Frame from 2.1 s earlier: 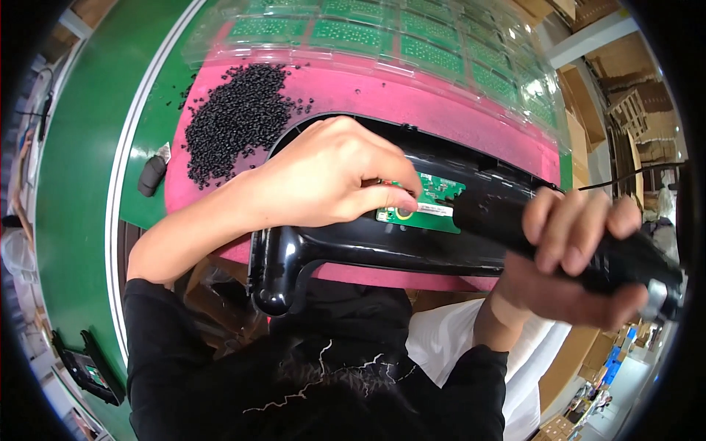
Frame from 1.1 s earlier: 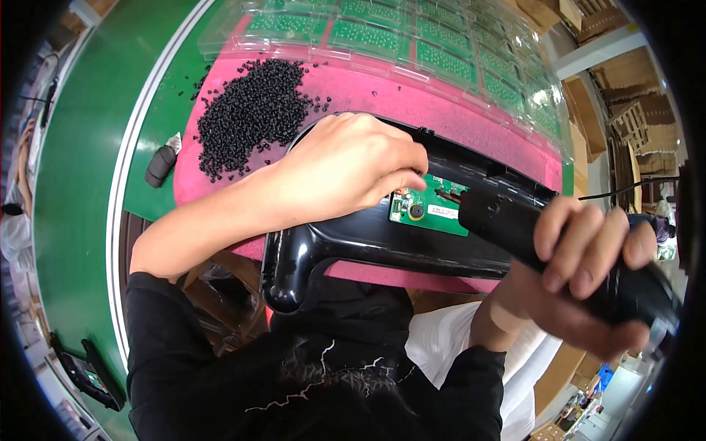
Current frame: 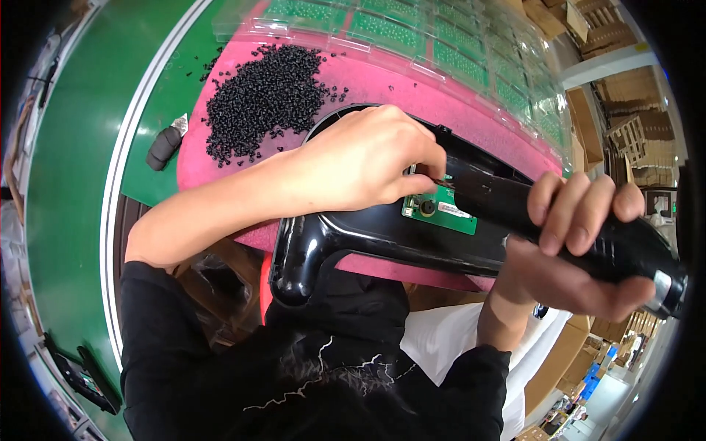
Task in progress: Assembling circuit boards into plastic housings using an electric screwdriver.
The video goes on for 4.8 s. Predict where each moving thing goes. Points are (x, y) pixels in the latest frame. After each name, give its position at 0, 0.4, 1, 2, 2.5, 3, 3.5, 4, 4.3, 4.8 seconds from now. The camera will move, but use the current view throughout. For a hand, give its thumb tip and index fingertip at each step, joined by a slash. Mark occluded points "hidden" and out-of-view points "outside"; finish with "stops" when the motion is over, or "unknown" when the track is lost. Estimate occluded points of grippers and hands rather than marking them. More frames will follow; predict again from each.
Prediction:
black electric screwdriver: (563, 226) (560, 240) (543, 229) (570, 268) (579, 248) (574, 256) (577, 236) (541, 171) stops
black plastic housing with circuit board: (419, 215) (419, 215) (419, 215) (419, 215) (419, 215) (419, 215) (419, 215) (421, 231) (483, 209) (64, 174)
clear plastic tray: (419, 42) (419, 42) (419, 42) (419, 42) (419, 42) (419, 42) (419, 42) (419, 42) (419, 42) (446, 21)
left hand: (427, 185)/(427, 172) (428, 210)/(432, 199) (435, 178)/(407, 168) (431, 213)/(441, 192) (392, 217)/(438, 175) (390, 217)/(434, 177) (419, 201)/(461, 149) (387, 165)/(378, 150) (299, 175)/(335, 131) (62, 236)/(65, 221)
right hand: (648, 313)/(622, 199) (645, 322)/(617, 208) (590, 306)/(543, 192) (620, 378)/(629, 259) (624, 275)/(593, 216) (617, 297)/(595, 229) (619, 254)/(581, 194) (616, 255)/(620, 222) (607, 367)/(630, 374) (506, 136)/(514, 113)

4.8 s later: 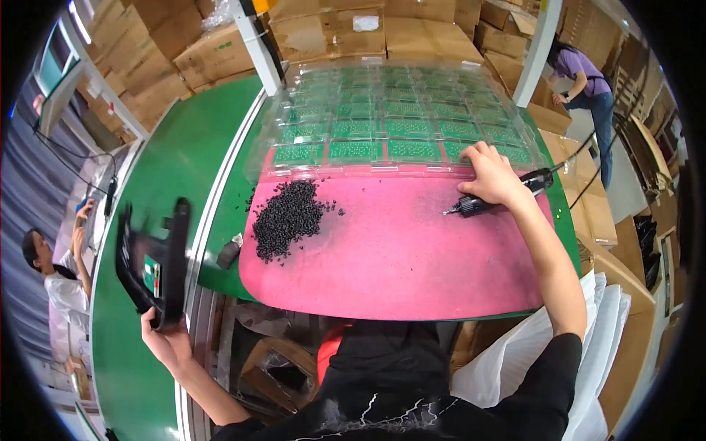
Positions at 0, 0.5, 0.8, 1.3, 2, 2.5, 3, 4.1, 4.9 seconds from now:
black plastic housing with circuit board: (154, 270) (132, 281) (131, 366) stops
clear plastic tray: (386, 119) (390, 102) (386, 47) hidden hidden hidden hidden hidden hidden
black plastic housing: hidden hidden hidden (544, 415) (544, 415) (544, 415) (544, 415) hidden (573, 405)
left hand: (150, 310)/(153, 302) (136, 311)/(139, 302) (162, 319)/(149, 302) (344, 291)/(358, 290) (468, 381)/(466, 379) (503, 396)/(498, 396) (512, 366)/(505, 364) (439, 349)/(441, 349) (447, 351)/(449, 352)
right hand: (469, 180)/(467, 158) (461, 114)/(459, 104) (488, 48)/(486, 26) unknown

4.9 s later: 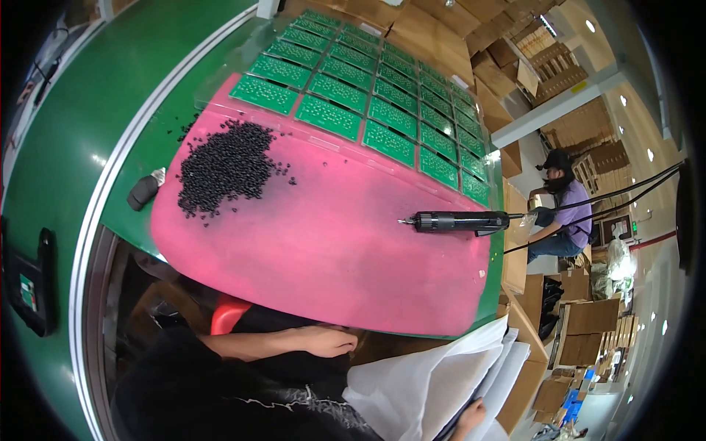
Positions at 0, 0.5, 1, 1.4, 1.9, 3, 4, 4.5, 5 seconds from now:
black plastic housing: (455, 424) (552, 426) outside (397, 314) (371, 283) (353, 270) stops
green circuit board: (389, 142) (389, 142) (389, 142) (389, 142) (379, 133) (372, 268) (358, 264) stops
left hand: (351, 348)/(351, 349) (379, 412)/(393, 408) outside/(504, 429) (297, 291)/(309, 241) (349, 230)/(353, 208) (330, 279)/(375, 230) (312, 269)/(338, 230) (309, 269)/(331, 232) (313, 273)/(330, 231)
right hand: (480, 397)/(471, 407) outside unknown

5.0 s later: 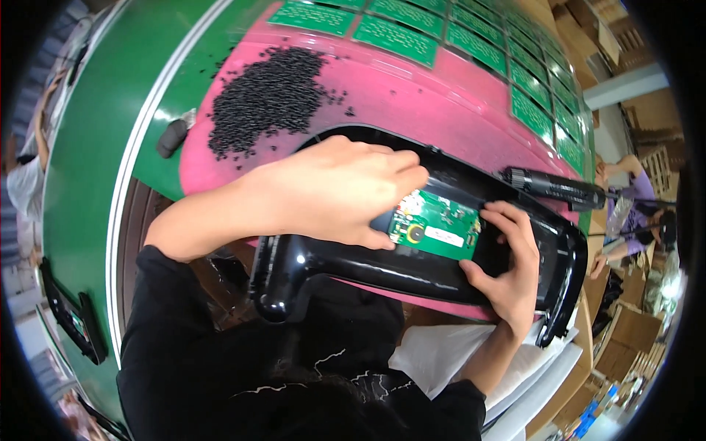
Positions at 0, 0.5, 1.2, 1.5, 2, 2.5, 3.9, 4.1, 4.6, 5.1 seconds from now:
black electric screwdriver: (554, 187) (554, 187) (576, 188) (573, 260) (565, 310) (588, 276) (566, 283) (564, 263) (558, 208) (566, 248)
left hand: (377, 234)/(402, 183) (338, 94)/(353, 77) (420, 140)/(434, 127) (428, 192)/(444, 177) (432, 213)/(445, 196) (421, 192)/(419, 187) (425, 241)/(421, 217) (432, 220)/(430, 204) (412, 166)/(401, 153) (412, 209)/(400, 190)
right hand: (469, 264)/(488, 214) (606, 203)/(601, 194) (665, 218)/(638, 167) unknown

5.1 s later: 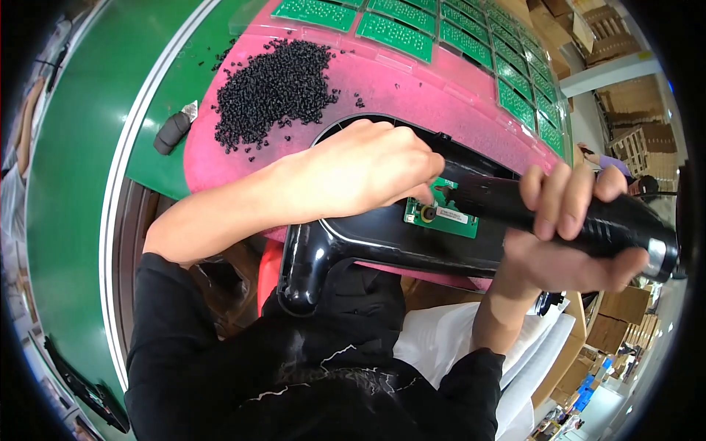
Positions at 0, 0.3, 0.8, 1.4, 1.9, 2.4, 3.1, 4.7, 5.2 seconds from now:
black electric screwdriver: (563, 218) (571, 241) (557, 241) (542, 229) (560, 270) (579, 269) (576, 239) (525, 158) (525, 158)
black plastic housing: hidden hidden hidden hidden hidden hidden hidden (497, 309) (474, 335)
left hand: (425, 193)/(413, 175) (439, 215)/(440, 189) (420, 165)/(428, 157) (428, 183)/(423, 164) (436, 216)/(439, 202) (435, 196)/(479, 183) (434, 282)/(459, 284) unknown
right hand: (647, 276)/(608, 185) (650, 315)/(629, 219) (620, 313)/(574, 208) (574, 345)/(517, 197) (619, 364)/(621, 259) (614, 339)/(600, 235) (609, 270)/(561, 199) (459, 335)/(478, 325) (475, 332)/(480, 332)

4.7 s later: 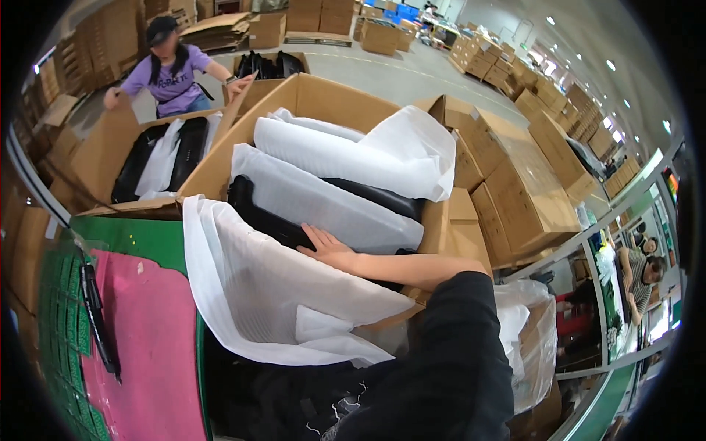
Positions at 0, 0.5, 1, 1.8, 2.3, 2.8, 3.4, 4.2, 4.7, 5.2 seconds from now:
black plastic housing: (276, 224) (313, 239) (320, 105) (163, 395) (170, 392) (169, 393) (169, 394) (159, 416) stops
green circuit board: (74, 359) (74, 359) (74, 359) (74, 359) (74, 359) (74, 359) (76, 357) outside (150, 434) (147, 425)
right hand: (316, 259)/(299, 241) (307, 243)/(309, 233) (357, 35)/(359, 34) (119, 347)/(102, 334) (89, 313)/(77, 306) (86, 303)/(73, 298) (81, 297)/(77, 296) (147, 394)/(133, 386) (185, 395)/(147, 378) (174, 380)/(141, 373)

